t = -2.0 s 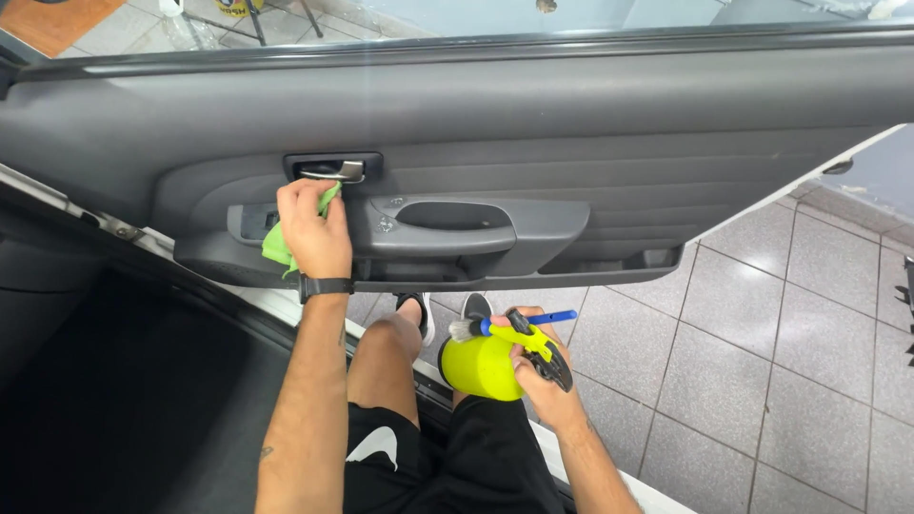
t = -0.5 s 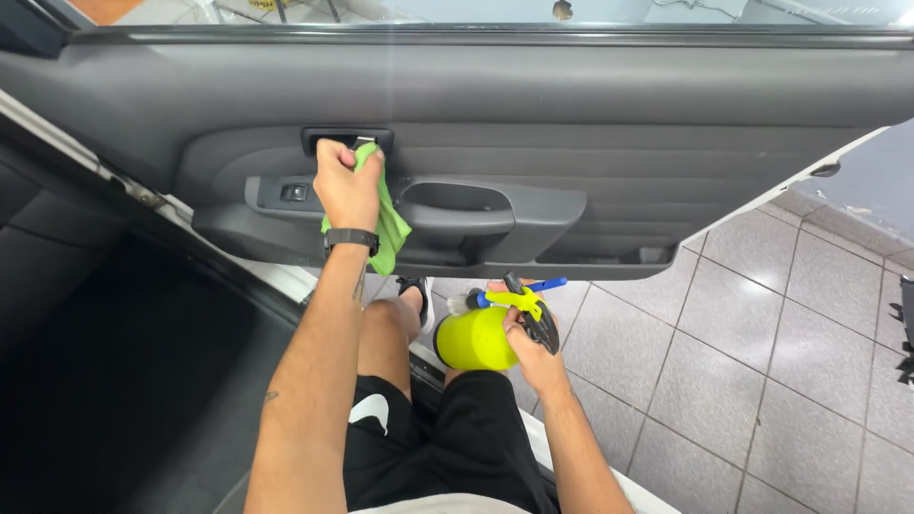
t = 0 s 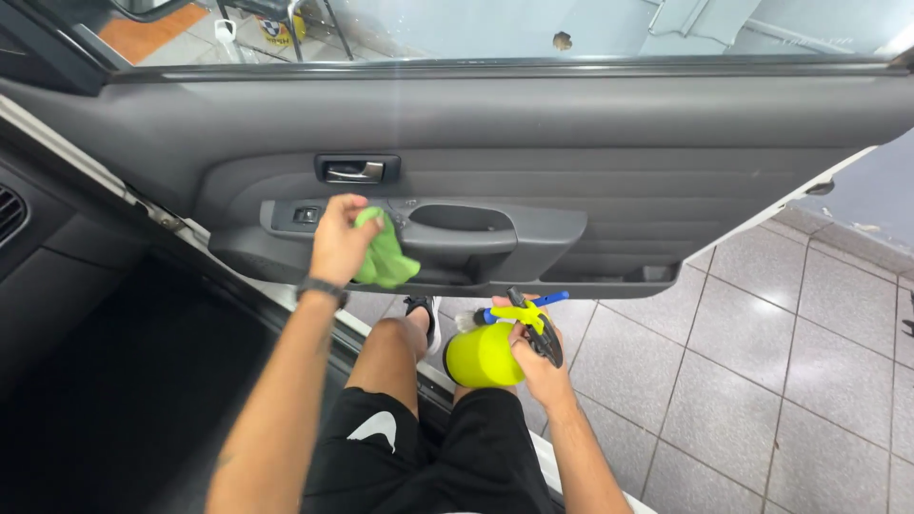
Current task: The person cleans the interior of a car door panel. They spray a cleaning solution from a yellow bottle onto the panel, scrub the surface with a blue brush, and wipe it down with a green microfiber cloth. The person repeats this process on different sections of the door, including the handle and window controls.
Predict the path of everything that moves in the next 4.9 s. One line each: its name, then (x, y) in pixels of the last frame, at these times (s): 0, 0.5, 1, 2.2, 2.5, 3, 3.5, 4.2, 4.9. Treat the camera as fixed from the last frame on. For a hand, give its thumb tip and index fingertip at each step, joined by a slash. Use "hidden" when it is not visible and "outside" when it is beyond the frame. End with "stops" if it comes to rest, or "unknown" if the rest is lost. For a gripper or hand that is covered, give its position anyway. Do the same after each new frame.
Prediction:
green microfiber cloth: (383, 250) (340, 314) (410, 191) (376, 201) (356, 215) (423, 224) (359, 209) (358, 216) (343, 214)
left hand: (379, 221)/(363, 206) (324, 296)/(337, 286) (397, 156)/(375, 163) (341, 169)/(333, 167) (307, 163)/(299, 174) (406, 195)/(403, 192) (356, 219)/(352, 193) (344, 202)/(340, 202) (319, 197)/(322, 209)
right hand: (509, 332)/(500, 315) (519, 336)/(506, 307) (506, 334)/(498, 328) (516, 340)/(503, 317) (519, 340)/(502, 315) (502, 337)/(494, 334) (514, 341)/(501, 322) (501, 344)/(489, 313) (512, 343)/(500, 322)

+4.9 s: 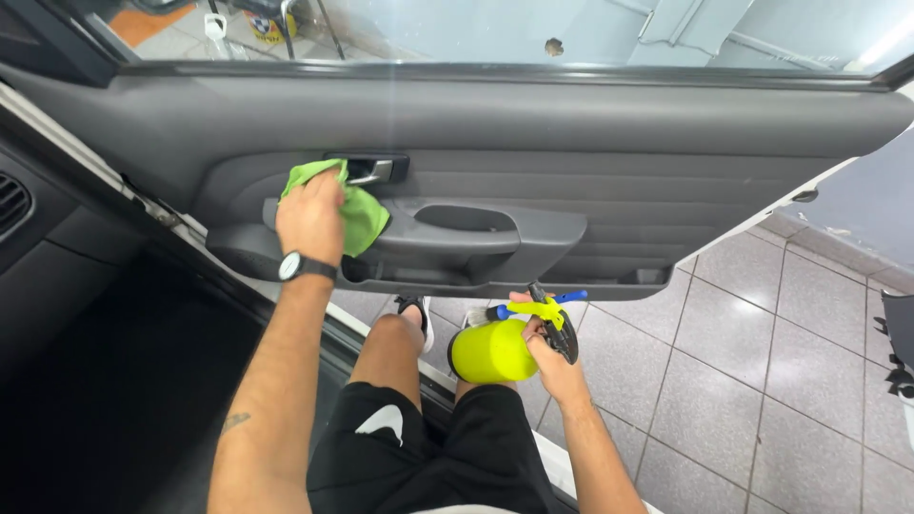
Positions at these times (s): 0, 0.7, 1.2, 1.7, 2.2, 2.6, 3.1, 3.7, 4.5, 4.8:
green microfiber cloth: (351, 208) (283, 403) (373, 437) (390, 438) (380, 427) (377, 475) (356, 464) stops
yellow spray bottle: (501, 348) (491, 353) (485, 353) (491, 351) (496, 349) (485, 354) (506, 463) (570, 509) (561, 479) (560, 467)
blue detailing brush: (526, 307) (508, 312) (505, 310) (512, 307) (517, 306) (500, 313) (508, 410) (548, 431) (543, 379) (544, 363)
car door with gray interior panel: (464, 196) (464, 196) (464, 196) (464, 196) (464, 196) (464, 196) (471, 189) (458, 219) (456, 235) (454, 238)
left hand: (329, 191)/(332, 202) (356, 404)/(365, 405) outside/(445, 494) (386, 428)/(390, 432) (393, 503)/(420, 460) outside (473, 256)/(468, 238) (458, 283)/(461, 263) (461, 309)/(465, 275) (491, 387)/(514, 346)
right hand: (523, 333)/(511, 313) (513, 339)/(501, 310) (513, 330)/(493, 309) (518, 331)/(500, 308) (521, 323)/(505, 304) (503, 341)/(496, 305) (529, 473)/(466, 433) (577, 489)/(527, 455) (560, 433)/(520, 379) (549, 411)/(530, 354)

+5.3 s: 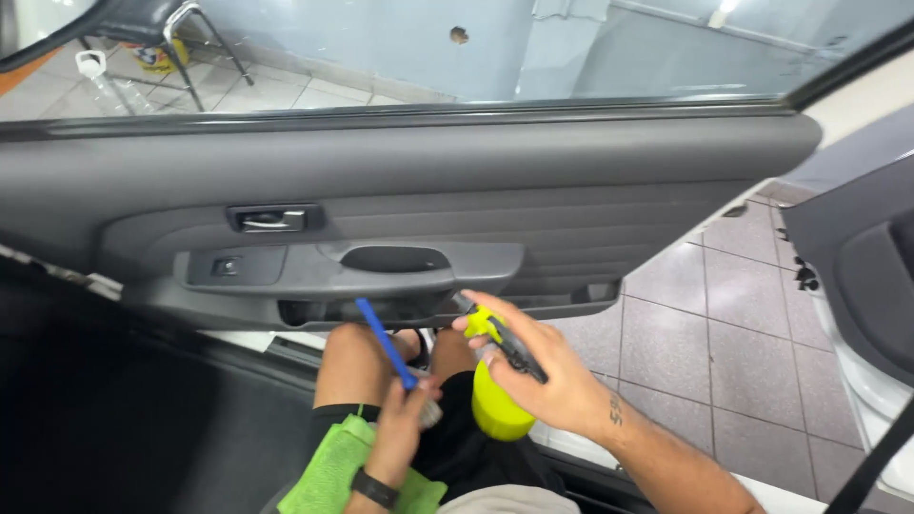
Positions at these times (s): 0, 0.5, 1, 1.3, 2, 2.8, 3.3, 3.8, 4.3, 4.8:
yellow spray bottle: (501, 391) (392, 357) (371, 343) (373, 345) (378, 347) (428, 343) (469, 345) (494, 341) (537, 340) (588, 340)
blue detailing brush: (396, 360) (371, 373) (353, 364) (349, 366) (355, 368) (394, 371) (432, 368) (445, 366) (487, 361) (533, 356)
left hand: (428, 383)/(430, 376) (398, 379)/(406, 376) (371, 362)/(389, 344) (364, 365)/(384, 345) (371, 368)/(394, 357) (417, 379)/(426, 369) (450, 373)/(463, 369) (466, 374)/(479, 372) (507, 371)/(518, 367) (557, 369)/(560, 369)
right hand: (488, 351)/(463, 297) (339, 306)/(368, 277) (311, 291)/(347, 236) (305, 299)/(342, 244) (321, 301)/(349, 265) (374, 298)/(398, 249) (416, 298)/(426, 260) (439, 306)/(446, 257) (490, 291)/(505, 278) (552, 286)/(552, 272)

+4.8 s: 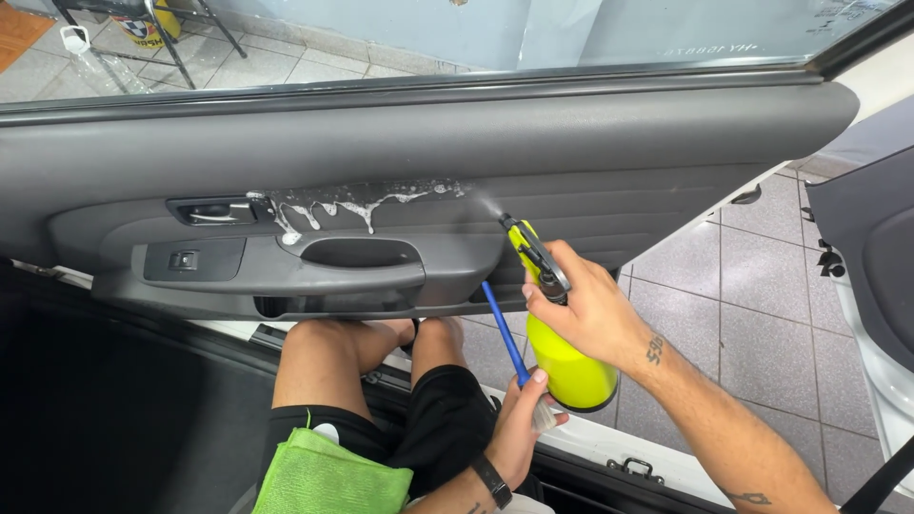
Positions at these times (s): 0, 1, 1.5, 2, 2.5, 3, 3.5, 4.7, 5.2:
yellow spray bottle: (567, 350) (550, 349) (529, 367) (480, 356) (430, 358) (470, 352) (464, 347) (524, 351) (491, 373)
blue detailing brush: (516, 357) (487, 366) (455, 368) (382, 385) (261, 404) (262, 336) (272, 314) (465, 295) (449, 278)
left hand: (539, 373)/(545, 371) (497, 381)/(514, 391) (469, 384)/(489, 399) (419, 400)/(426, 387) (289, 368)/(299, 343) (257, 323)/(271, 307) (272, 304)/(284, 291) (476, 296)/(488, 294) (448, 263)/(453, 259)
right hand: (530, 288)/(531, 271) (534, 297)/(533, 251) (509, 327)/(515, 285) (464, 315)/(470, 263) (396, 321)/(382, 267) (427, 319)/(408, 264) (405, 310)/(384, 260) (565, 305)/(564, 261) (531, 327)/(533, 278)

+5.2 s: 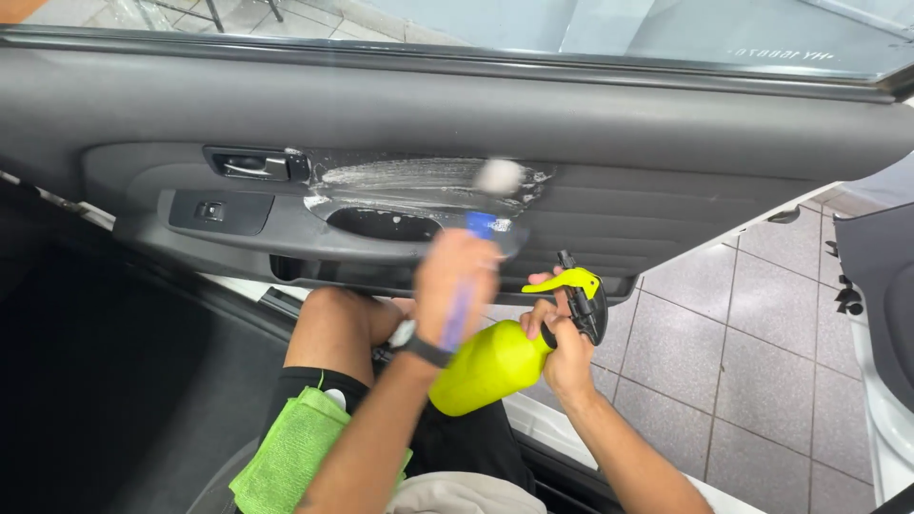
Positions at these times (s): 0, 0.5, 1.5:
blue detailing brush: (471, 260) (465, 247) (452, 272)
left hand: (472, 245)/(477, 242) (472, 227)/(482, 233) (460, 269)/(477, 265)
right hand: (545, 319)/(553, 271) (557, 304)/(562, 261) (548, 306)/(554, 265)

